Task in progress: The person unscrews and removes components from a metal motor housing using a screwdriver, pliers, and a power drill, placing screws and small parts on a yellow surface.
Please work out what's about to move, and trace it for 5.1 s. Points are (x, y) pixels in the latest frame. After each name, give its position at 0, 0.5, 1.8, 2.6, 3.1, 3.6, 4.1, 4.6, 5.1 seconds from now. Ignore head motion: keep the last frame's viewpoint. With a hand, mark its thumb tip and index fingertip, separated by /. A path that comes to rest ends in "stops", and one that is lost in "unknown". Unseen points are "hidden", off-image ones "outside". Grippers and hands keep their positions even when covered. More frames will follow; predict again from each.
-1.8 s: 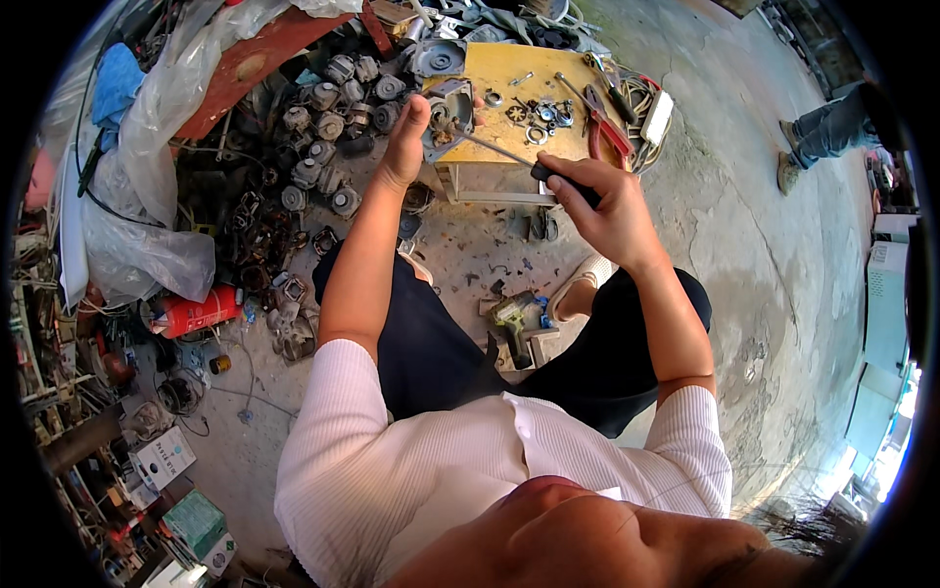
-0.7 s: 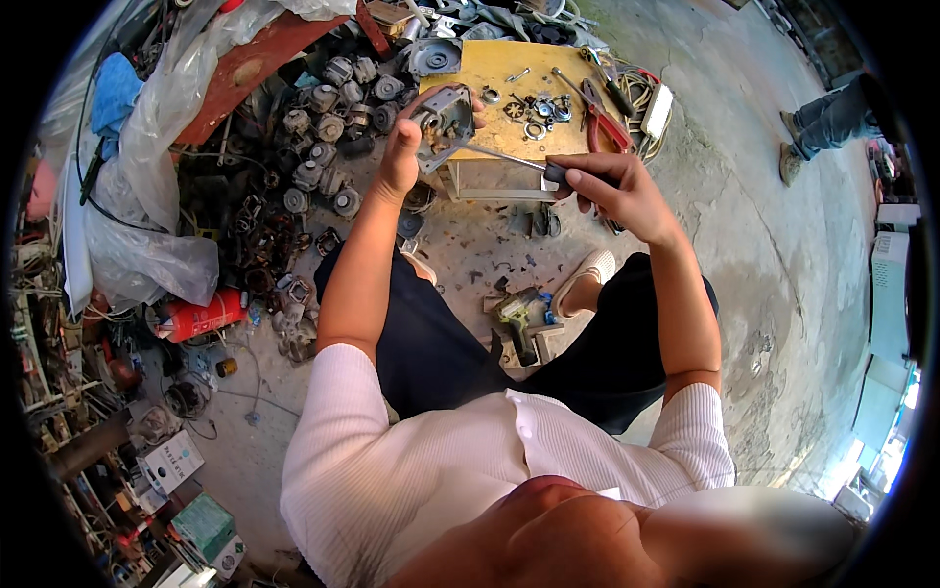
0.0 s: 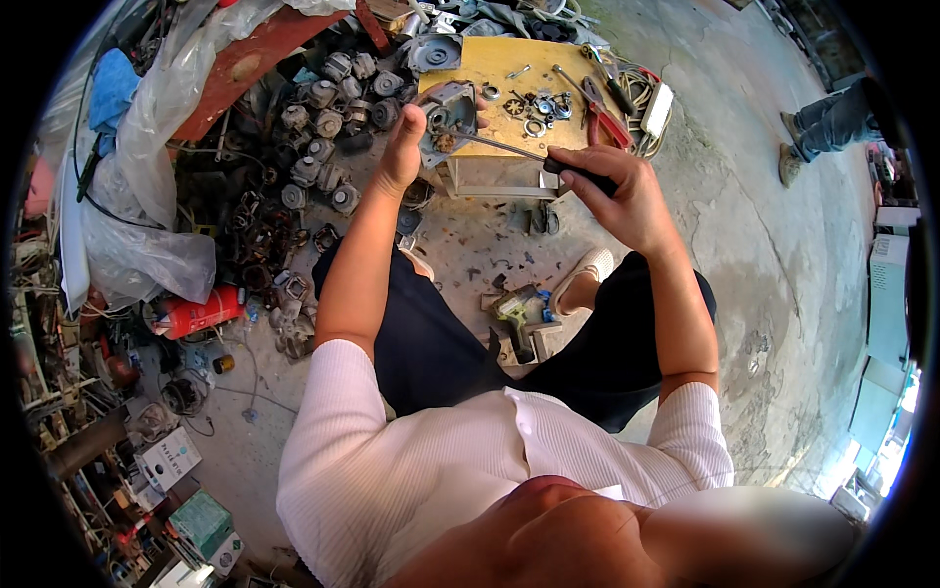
black-handled screwdriver: (543, 160) (546, 158) (632, 130) (604, 173) (569, 190) (608, 149) (628, 106) (631, 104) (641, 110)
square metal motor end cover: (445, 121) (442, 118) (517, 212) (481, 190) (480, 186) (489, 228) (414, 61) (427, 50) (368, 71)
left hand: (406, 108)/(474, 91) (394, 101)/(471, 87) (527, 255)/(528, 191) (440, 137)/(505, 174) (435, 132)/(505, 168) (518, 214)/(507, 221) (408, 42)/(402, 49) (427, 52)/(401, 49) (350, 67)/(343, 66)
right hand: (570, 178)/(558, 151) (572, 176)/(560, 149) (660, 147)/(649, 133) (632, 187)/(621, 167) (593, 199)/(582, 183) (638, 167)/(626, 149) (658, 135)/(646, 115) (660, 128)/(648, 109) (665, 132)/(656, 111)

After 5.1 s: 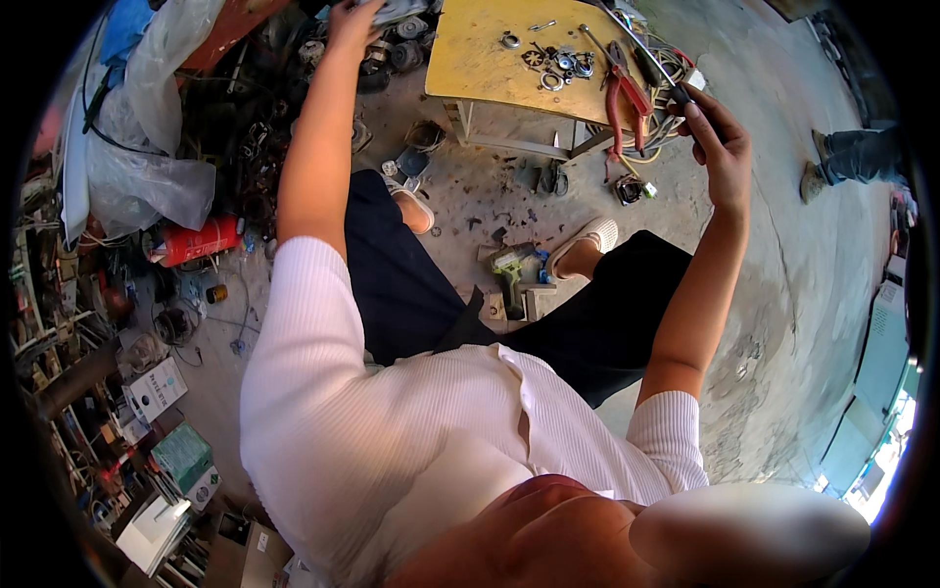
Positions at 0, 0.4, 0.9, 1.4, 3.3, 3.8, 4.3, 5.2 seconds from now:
black-handled screwdriver: (668, 81) (663, 73) (660, 77) (708, 130) (691, 60) (707, 30) (742, 59) (737, 57)
small metal bearings: (510, 40) (510, 40) (510, 40) (510, 40) (510, 40) (505, 38) (522, 19) (537, 19)
left hand: (372, 4)/(366, 2) (394, 135)/(392, 147) (408, 147)/(399, 156) (488, 236)/(482, 236) (504, 90)/(500, 80) (510, 44)/(507, 40) (529, 22)/(514, 18) (551, 24)/(538, 23)
right hand: (690, 107)/(684, 85) (683, 99)/(679, 79) (675, 96)/(670, 72) (716, 93)/(709, 75) (676, 85)/(698, 68) (693, 43)/(710, 37) (727, 64)/(737, 63) (724, 65)/(732, 62)

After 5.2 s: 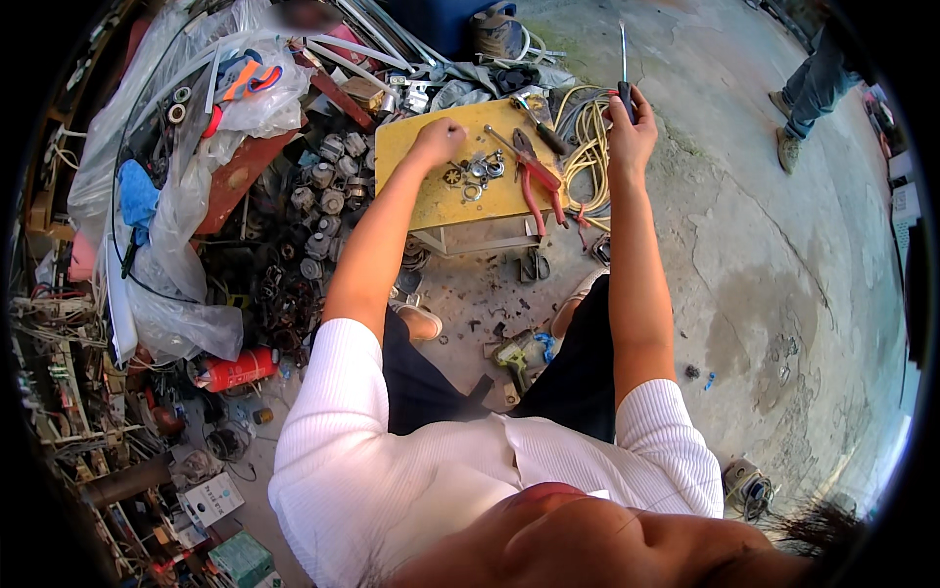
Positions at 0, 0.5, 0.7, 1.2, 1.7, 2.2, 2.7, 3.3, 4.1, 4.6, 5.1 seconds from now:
black-handled screwdriver: (624, 79) (624, 78) (625, 80) (619, 80) (607, 77) (599, 83) (602, 81) (598, 81) (597, 81) (599, 84) (605, 85)
small metal bearings: (454, 134) (467, 137) (470, 136) (469, 146) hidden hidden hidden hidden hidden hidden (473, 146)
left hand: (467, 132)/(459, 135) (477, 137)/(467, 134) (484, 135)/(473, 134) (488, 145)/(476, 143) (504, 161)/(493, 140) (505, 160)/(495, 153) (496, 158)/(486, 149) (497, 165)/(489, 149) (504, 171)/(490, 155) (502, 169)/(492, 160) (487, 137)/(481, 142)
right hand: (614, 96)/(624, 87) (612, 95)/(623, 87) (616, 94)/(626, 86) (608, 94)/(619, 86) (598, 95)/(610, 84) (591, 100)/(605, 88) stops

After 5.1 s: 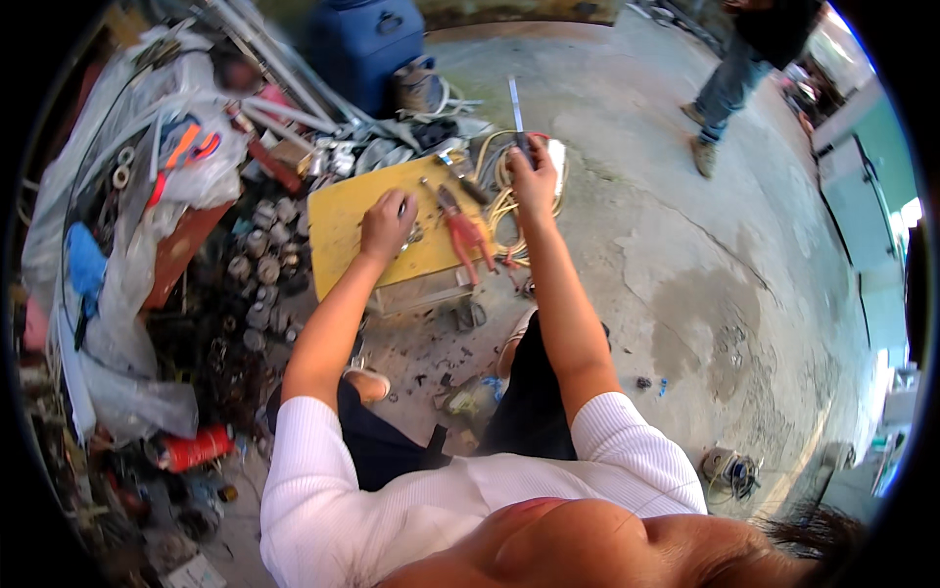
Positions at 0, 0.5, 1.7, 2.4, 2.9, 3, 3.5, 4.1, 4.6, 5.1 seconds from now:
black-handled screwdriver: (520, 132) (512, 131) (538, 135) (549, 142) (543, 135) (535, 135) (379, 228) (330, 234) (335, 227) (347, 239)
small metal bearings: (401, 207) (350, 214) (137, 169) (122, 169) hidden hidden hidden hidden hidden hidden
left hand: (414, 196)/(407, 202) (343, 195)/(343, 193) (149, 160)/(141, 166) (111, 166)/(115, 161) (371, 242)/(370, 215) (386, 245)/(380, 216) (381, 213)/(398, 210) (330, 218)/(334, 215) (342, 228)/(344, 212) (355, 244)/(338, 223)
right hand: (511, 150)/(521, 136) (505, 149)/(511, 137) (532, 151)/(542, 140) (539, 158)/(550, 147) (534, 150)/(544, 141) (529, 153)/(539, 144) (418, 229)/(420, 209) (472, 200)/(479, 194) (462, 218)/(454, 202) (465, 215)/(462, 214)

